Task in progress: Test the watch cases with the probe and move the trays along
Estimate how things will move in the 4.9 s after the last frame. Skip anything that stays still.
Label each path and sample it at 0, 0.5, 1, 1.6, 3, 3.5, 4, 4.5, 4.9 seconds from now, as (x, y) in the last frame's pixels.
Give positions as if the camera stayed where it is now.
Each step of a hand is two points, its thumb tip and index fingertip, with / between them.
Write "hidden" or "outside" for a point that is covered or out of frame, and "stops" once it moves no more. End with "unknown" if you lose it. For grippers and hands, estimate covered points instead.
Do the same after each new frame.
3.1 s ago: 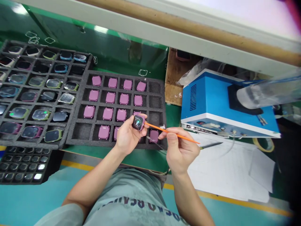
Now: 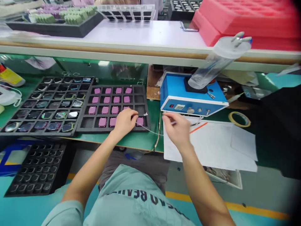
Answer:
probe with thin clear tube: (155, 132) (155, 132) (155, 132) (155, 132) (155, 132) (157, 133) (166, 114) (167, 120) (167, 120)
purple watch case: (140, 121) (140, 124) (139, 114) (137, 112) (134, 109) (129, 105) (135, 109) (140, 111) (140, 111)
left hand: (136, 117)/(136, 116) (142, 125)/(136, 120) (142, 117)/(141, 112) (139, 113)/(138, 110) (140, 111)/(136, 107) (131, 107)/(127, 101) (136, 111)/(135, 107) (140, 115)/(141, 108) (140, 115)/(141, 108)
right hand: (165, 117)/(163, 116) (147, 116)/(149, 117) (151, 110)/(152, 109) (143, 113)/(142, 112) (202, 123)/(204, 124) (160, 124)/(157, 128) (154, 105)/(154, 107) (151, 110)/(149, 109) (150, 111)/(148, 109)

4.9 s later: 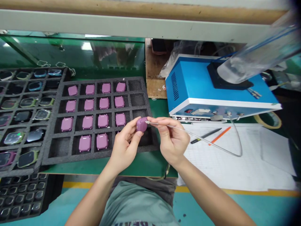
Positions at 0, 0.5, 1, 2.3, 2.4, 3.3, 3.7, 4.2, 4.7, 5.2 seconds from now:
probe with thin clear tube: (179, 129) (178, 128) (178, 128) (172, 128) (172, 128) (171, 127) (172, 127) (172, 128) (171, 127) (174, 126)

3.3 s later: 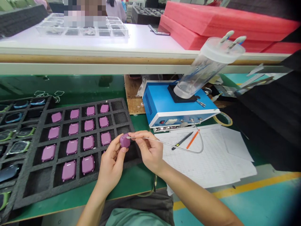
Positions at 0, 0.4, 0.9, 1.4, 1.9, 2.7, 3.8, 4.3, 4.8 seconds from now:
probe with thin clear tube: (155, 140) (155, 140) (155, 140) (155, 140) (155, 140) (164, 140) (161, 140) (157, 142) (153, 145)
purple watch case: (125, 141) (125, 141) (125, 141) (125, 141) (125, 142) (138, 159) hidden (132, 155) (132, 155)
left hand: (126, 146)/(124, 135) (126, 146)/(124, 135) (126, 147)/(124, 136) (126, 146)/(124, 135) (127, 146)/(125, 137) (135, 160)/(139, 158) (138, 161)/(133, 148) (30, 190)/(32, 177) outside
right hand: (138, 138)/(133, 138) (137, 139)/(134, 139) (137, 138)/(134, 138) (137, 139)/(133, 139) (140, 139)/(136, 140) (148, 138)/(148, 137) (149, 137)/(149, 137) unknown

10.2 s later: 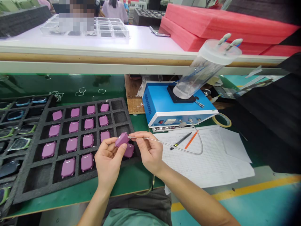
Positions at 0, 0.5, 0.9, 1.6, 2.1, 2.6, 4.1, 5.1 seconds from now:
probe with thin clear tube: (156, 141) (156, 140) (157, 140) (153, 146) (150, 146) (148, 147) (155, 141) (154, 142)
purple watch case: (122, 139) (122, 139) (123, 140) (81, 169) (32, 192) (41, 177) stops
purple watch case: hidden hidden hidden outside outside outside (123, 140) (124, 140)
left hand: (127, 143)/(118, 141) (127, 143)/(118, 140) (127, 143)/(118, 140) (85, 172)/(74, 162) (29, 185)/(44, 174) (16, 194)/(22, 182) (128, 145)/(120, 141) (128, 146)/(121, 142)
right hand: (138, 139)/(134, 137) (138, 139)/(134, 137) (138, 139)/(134, 137) (142, 145)/(141, 144) (138, 145)/(138, 144) (138, 146)/(139, 145) (141, 141)/(137, 138) (141, 140)/(137, 138)

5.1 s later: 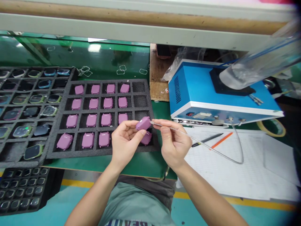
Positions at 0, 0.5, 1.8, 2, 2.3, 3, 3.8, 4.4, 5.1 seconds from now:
probe with thin clear tube: (181, 132) (181, 131) (182, 131) (182, 131) (182, 131) (183, 131) (193, 132) (181, 136) (176, 134)
purple watch case: (143, 124) (143, 123) (143, 122) (143, 121) (143, 121) (143, 122) (143, 118) (139, 124) (135, 128)
purple watch case: (11, 114) (11, 114) (11, 114) (11, 114) (11, 114) (11, 114) (11, 114) (11, 114) (20, 110)
left hand: (148, 131)/(140, 125) (147, 129)/(139, 123) (147, 129)/(138, 122) (147, 129)/(138, 122) (146, 128)/(137, 121) (147, 128)/(138, 122) (141, 116)/(145, 110) (147, 136)/(145, 121) (29, 111)/(20, 106)
right hand: (163, 127)/(159, 125) (162, 126)/(158, 124) (160, 125)/(156, 121) (160, 125)/(155, 122) (160, 125)/(156, 122) (160, 125)/(155, 121) (174, 126)/(169, 123) (169, 131)/(167, 128) (163, 129)/(161, 128)

